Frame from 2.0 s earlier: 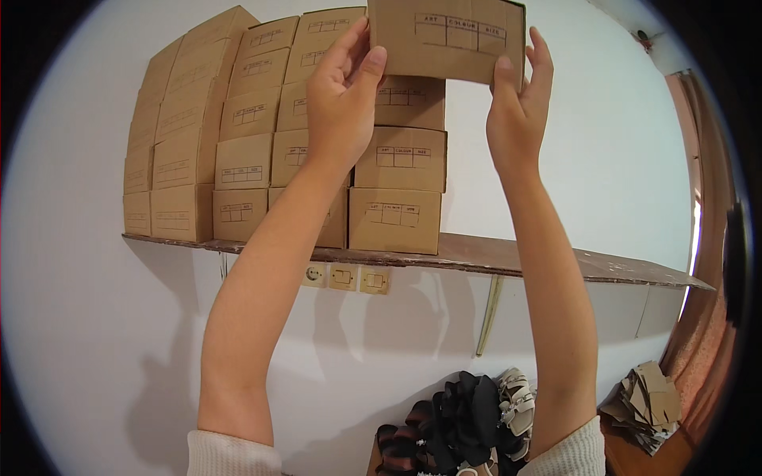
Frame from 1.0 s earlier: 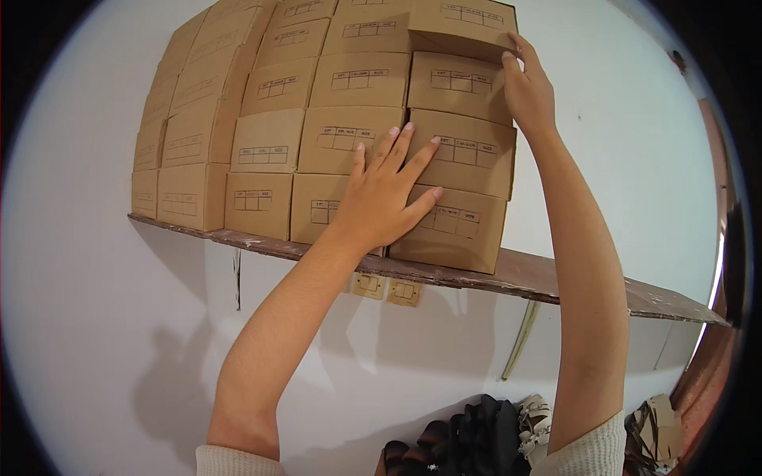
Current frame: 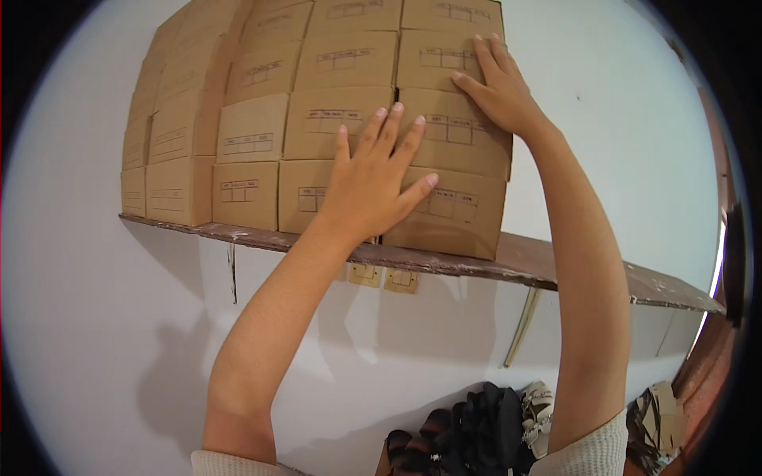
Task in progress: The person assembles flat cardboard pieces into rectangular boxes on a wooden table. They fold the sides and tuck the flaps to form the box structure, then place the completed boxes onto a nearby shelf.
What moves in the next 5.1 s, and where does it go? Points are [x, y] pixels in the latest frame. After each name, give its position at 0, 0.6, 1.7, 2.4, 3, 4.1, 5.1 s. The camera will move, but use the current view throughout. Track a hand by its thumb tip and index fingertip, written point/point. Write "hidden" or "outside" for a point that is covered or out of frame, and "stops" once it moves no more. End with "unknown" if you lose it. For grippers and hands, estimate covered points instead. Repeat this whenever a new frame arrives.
left hand: [431, 179]/[418, 120] [386, 204]/[383, 139] outside outside [648, 451]/[651, 447] unknown
right hand: [459, 69]/[479, 37] [572, 274]/[576, 192] unknown

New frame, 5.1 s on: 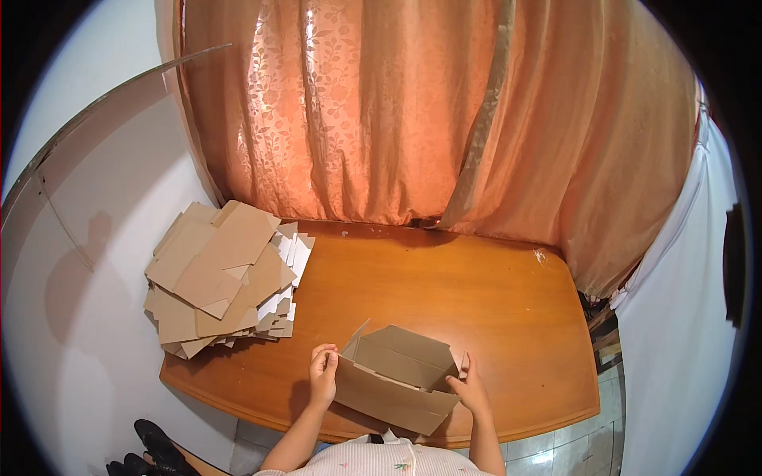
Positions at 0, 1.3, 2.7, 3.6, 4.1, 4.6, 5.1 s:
foldable brown cardboard box: [395, 378] [406, 370] [394, 364] [380, 367] stops
left hand: [333, 353]/[339, 357] [351, 358]/[358, 347] [327, 362]/[319, 331] [340, 364]/[341, 347] [345, 374]/[337, 356] [346, 374]/[337, 349] [338, 366]/[306, 345]
right hand: [449, 377]/[467, 357] [466, 366]/[471, 351] [466, 393]/[477, 380] [410, 399]/[414, 400] [408, 385]/[413, 382] [375, 406]/[389, 380] [380, 397]/[389, 377]

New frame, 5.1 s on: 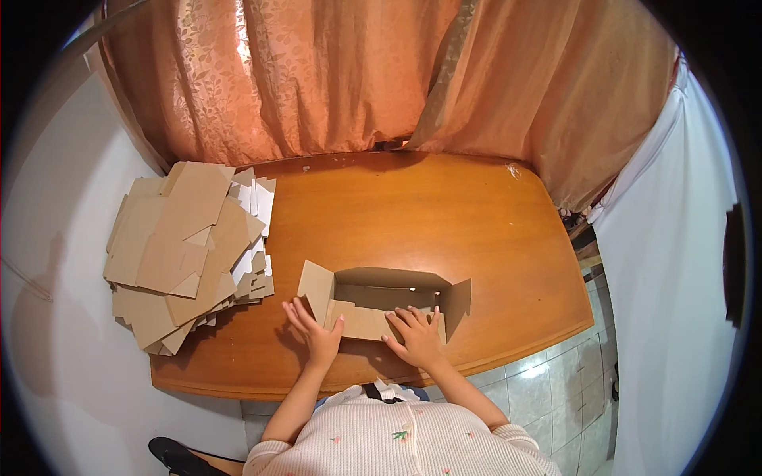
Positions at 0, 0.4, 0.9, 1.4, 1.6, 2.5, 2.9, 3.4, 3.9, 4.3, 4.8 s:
foldable brown cardboard box: [385, 305] [388, 306] [387, 306] [387, 306] [388, 305] [388, 329] [383, 331] stops
left hand: [333, 314]/[294, 299] [345, 327]/[348, 310] [350, 326]/[348, 308] [357, 324]/[356, 305] [361, 320]/[358, 304] [361, 343]/[355, 314] [361, 334]/[352, 299] [362, 332]/[358, 305] [394, 346]/[386, 336] [394, 346]/[387, 336] [385, 340]/[380, 317]
right hand: [386, 338]/[391, 314] [388, 335]/[394, 311] [389, 330]/[399, 309] [390, 331]/[399, 310] [390, 332]/[400, 310] [442, 316]/[444, 294] [425, 334]/[425, 305] [418, 328]/[440, 296] [417, 328]/[437, 296] [416, 328]/[437, 297] [427, 317]/[433, 303]

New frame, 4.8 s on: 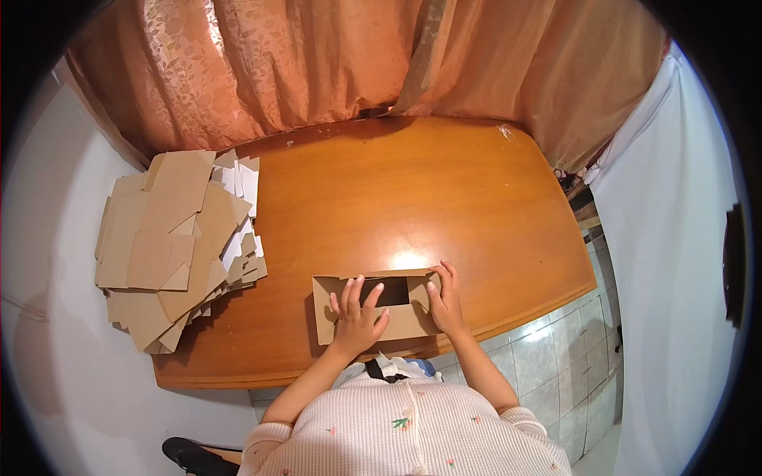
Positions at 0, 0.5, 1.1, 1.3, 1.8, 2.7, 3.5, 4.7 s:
foldable brown cardboard box: [379, 306] [378, 305] [376, 304] [374, 304] [373, 303] [384, 249] [382, 273] [394, 284]
left hand: [386, 313]/[379, 289] [355, 304]/[355, 280] [355, 306]/[337, 267] [356, 305]/[338, 266] [348, 295]/[331, 265] [334, 269]/[313, 249] [327, 313]/[321, 283] [330, 318]/[341, 298]
right hand: [427, 285]/[433, 270] [418, 290]/[427, 279] [400, 302]/[417, 263] [400, 301]/[418, 263] [408, 292]/[422, 262] [447, 267]/[453, 258] [440, 319]/[438, 305] [356, 338]/[343, 314]

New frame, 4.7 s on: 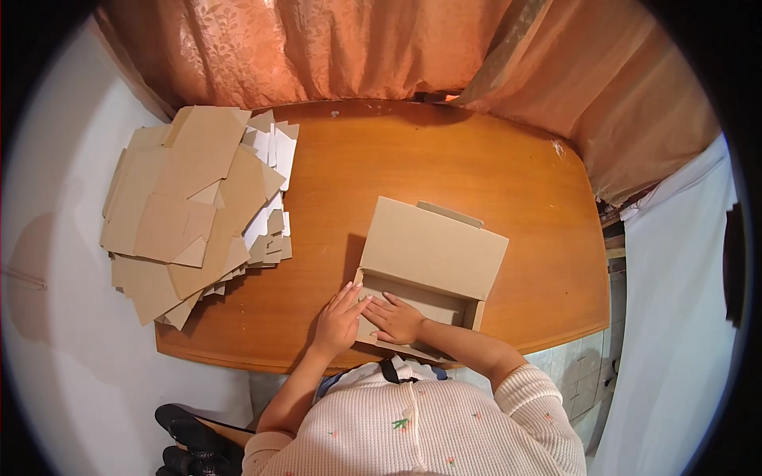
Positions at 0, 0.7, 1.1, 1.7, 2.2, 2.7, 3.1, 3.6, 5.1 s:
foldable brown cardboard box: [424, 289] [422, 299] [416, 283] [403, 285] [401, 281] [402, 282] [404, 278] [408, 285] [452, 260]
left hand: [353, 316]/[369, 297] [353, 325]/[357, 301] [348, 316]/[356, 290] [418, 336]/[437, 329] [422, 332]/[442, 323] [426, 327]/[441, 322] [436, 329]/[447, 317] [354, 343]/[320, 283] [416, 274]/[380, 234]
right hand: [373, 335]/[364, 308] [369, 339]/[356, 313] [365, 326]/[350, 305] [470, 327]/[476, 304] [470, 332]/[473, 309] [471, 331]/[474, 309] [470, 329]/[473, 307] [454, 354]/[465, 308] [493, 304]/[502, 281]

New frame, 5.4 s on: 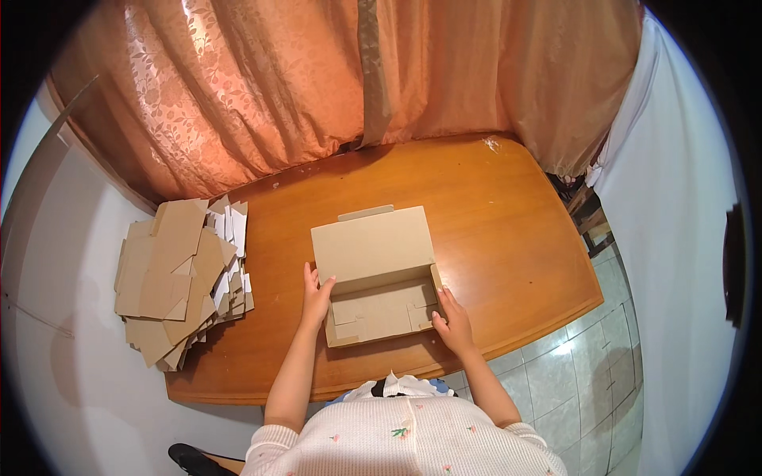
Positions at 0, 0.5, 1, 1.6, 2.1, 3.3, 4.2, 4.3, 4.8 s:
foldable brown cardboard box: [379, 283] [378, 289] [382, 302] [382, 298] [383, 299] [379, 297] [367, 311] [367, 311] [318, 330]
left hand: [333, 275]/[305, 262] [315, 256]/[304, 245] [330, 307]/[319, 295] [346, 329]/[333, 316] [348, 332]/[338, 321] [354, 328]/[343, 310] [356, 334]/[330, 313] [355, 334]/[333, 314] [330, 374]/[300, 358]
right hand: [435, 315]/[439, 290] [431, 315]/[442, 289] [417, 310]/[449, 277] [410, 322]/[434, 295] [412, 323]/[433, 301] [405, 303]/[419, 264] [404, 337]/[404, 318] [405, 336]/[404, 316] [359, 346]/[357, 323]

